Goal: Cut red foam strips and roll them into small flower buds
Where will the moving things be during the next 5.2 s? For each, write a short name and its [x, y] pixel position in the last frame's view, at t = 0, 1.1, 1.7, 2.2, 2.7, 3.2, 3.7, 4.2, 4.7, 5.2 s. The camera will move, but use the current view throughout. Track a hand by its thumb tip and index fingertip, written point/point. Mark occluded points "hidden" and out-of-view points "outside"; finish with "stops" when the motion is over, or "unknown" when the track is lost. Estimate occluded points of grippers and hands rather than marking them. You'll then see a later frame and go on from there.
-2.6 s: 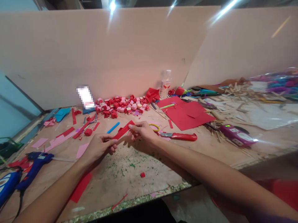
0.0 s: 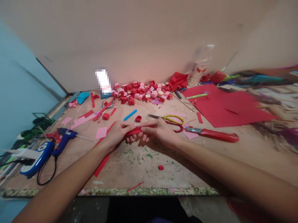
red foam strip: [135, 131] [132, 135] [132, 136] [134, 138] [136, 139] [140, 132] [146, 133] [143, 137] [142, 139] [140, 136]
left hand: [139, 124]/[138, 134] [138, 127]/[138, 138] [138, 130]/[136, 139] [139, 133]/[136, 139] [140, 137]/[138, 144] [135, 131]/[135, 135] [135, 131]/[136, 134] [136, 134]/[139, 135] [136, 134]/[135, 140] [136, 131]/[129, 140]
right hand: [138, 129]/[136, 130] [136, 131]/[133, 134] [139, 133]/[132, 131] [136, 133]/[138, 138] [136, 135]/[141, 143] [142, 129]/[146, 135] [141, 129]/[147, 139] [138, 135]/[142, 145] [137, 139]/[144, 145] [137, 136]/[142, 144]

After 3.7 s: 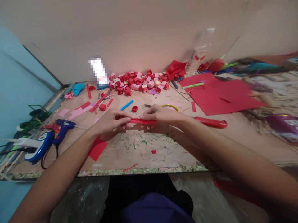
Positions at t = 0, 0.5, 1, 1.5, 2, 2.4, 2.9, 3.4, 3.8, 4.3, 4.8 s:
red foam strip: [142, 121] [139, 125] [138, 127] [136, 124] [139, 125] [141, 127] [141, 128] [144, 128] [142, 128] [134, 117] [138, 107]
left hand: [131, 120]/[132, 122] [132, 122]/[136, 124] [133, 122]/[132, 128] [133, 120]/[126, 128] [131, 121]/[134, 124] [133, 123]/[137, 126] [135, 121]/[128, 132] [134, 122]/[129, 130] [132, 122]/[125, 130] [125, 112]/[121, 120] [129, 109]/[128, 117]
right hand: [137, 118]/[143, 126] [134, 123]/[138, 132] [133, 127]/[140, 132] [133, 124]/[138, 131] [133, 124]/[136, 129] [133, 126]/[137, 131] [132, 129]/[136, 133] [134, 127]/[138, 132] [133, 126]/[138, 132] [140, 119]/[146, 122] [140, 103]/[144, 105]

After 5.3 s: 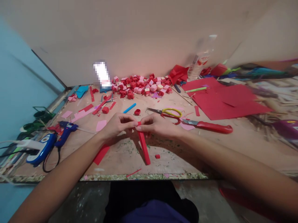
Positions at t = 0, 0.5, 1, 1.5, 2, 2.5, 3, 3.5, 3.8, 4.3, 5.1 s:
red foam strip: [143, 143] [148, 128] [141, 117] [139, 117] [134, 126] [135, 118] [131, 127] [127, 131] [125, 137] [125, 134] [133, 121]
left hand: [140, 124]/[137, 126] [137, 121]/[133, 123] [134, 116]/[131, 117] [136, 116]/[135, 118] [140, 121]/[136, 130] [133, 116]/[130, 125] [138, 125]/[138, 127] [136, 119]/[135, 122] [138, 123]/[136, 123] [138, 122]/[136, 123] [136, 120]/[135, 122]
right hand: [134, 128]/[141, 134] [139, 123]/[141, 127] [143, 118]/[145, 119] [142, 119]/[142, 118] [137, 126]/[136, 125] [141, 115]/[140, 117] [134, 122]/[136, 127] [134, 123]/[135, 128] [132, 125]/[132, 133] [133, 125]/[132, 132] [141, 112]/[139, 119]

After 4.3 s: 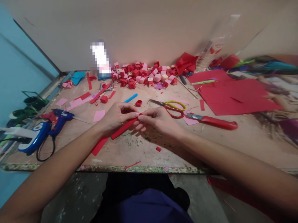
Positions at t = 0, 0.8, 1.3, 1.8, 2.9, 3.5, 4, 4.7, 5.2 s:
red foam strip: [126, 126] [135, 112] [133, 115] [127, 124] [135, 117] [135, 115] [142, 123] [148, 130] [144, 132]
left hand: [141, 113]/[138, 115] [139, 112]/[137, 114] [138, 115]/[136, 117] [140, 116]/[138, 124] [140, 116]/[134, 123] [137, 112]/[131, 113] [141, 114]/[138, 118] stops
right hand: [135, 117]/[134, 124] [144, 103]/[142, 111] [141, 108]/[142, 114] [135, 113]/[137, 121] [139, 114]/[141, 119] [137, 115]/[139, 122] [139, 109]/[139, 112] [138, 111]/[139, 113] [138, 112]/[139, 114]

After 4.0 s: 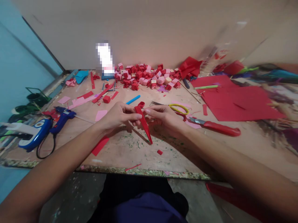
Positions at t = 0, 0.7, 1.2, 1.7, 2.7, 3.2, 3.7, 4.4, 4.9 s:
red foam strip: [145, 125] [150, 132] [146, 134] [147, 132] [149, 120] [145, 124] [143, 124] [146, 124] [144, 124]
left hand: [144, 116]/[140, 120] [145, 115]/[142, 120] [143, 115]/[141, 119] [143, 115]/[142, 117] [140, 113]/[139, 114] [146, 120]/[140, 127] [142, 119]/[138, 130] [139, 121]/[135, 128] [142, 122]/[135, 128]
right hand: [143, 111]/[141, 114] [142, 113]/[142, 115] [141, 114]/[142, 116] [140, 113]/[142, 116] [144, 118]/[143, 122] [141, 124]/[143, 131] [142, 124]/[142, 129] [142, 121]/[150, 133] [142, 123]/[148, 130]

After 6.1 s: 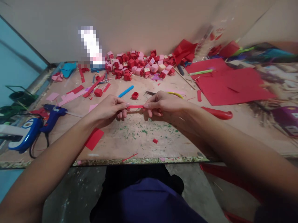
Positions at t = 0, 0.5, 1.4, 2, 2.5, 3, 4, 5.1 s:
red foam strip: [138, 107] [141, 105] [142, 101] [142, 92] [140, 119] [138, 122] [143, 123] [145, 111]
left hand: [132, 105]/[128, 114] [135, 107]/[132, 114] [126, 98]/[124, 106] [130, 96]/[130, 104] [136, 100]/[134, 104] [140, 104]/[135, 109] [137, 103]/[134, 105] [136, 108]/[133, 108]
right hand: [140, 108]/[148, 115] [140, 105]/[147, 113] [147, 101]/[153, 108] [145, 87]/[143, 87] [136, 111]/[135, 115] [133, 115]/[131, 120] [133, 110]/[136, 114] [138, 110]/[140, 116]

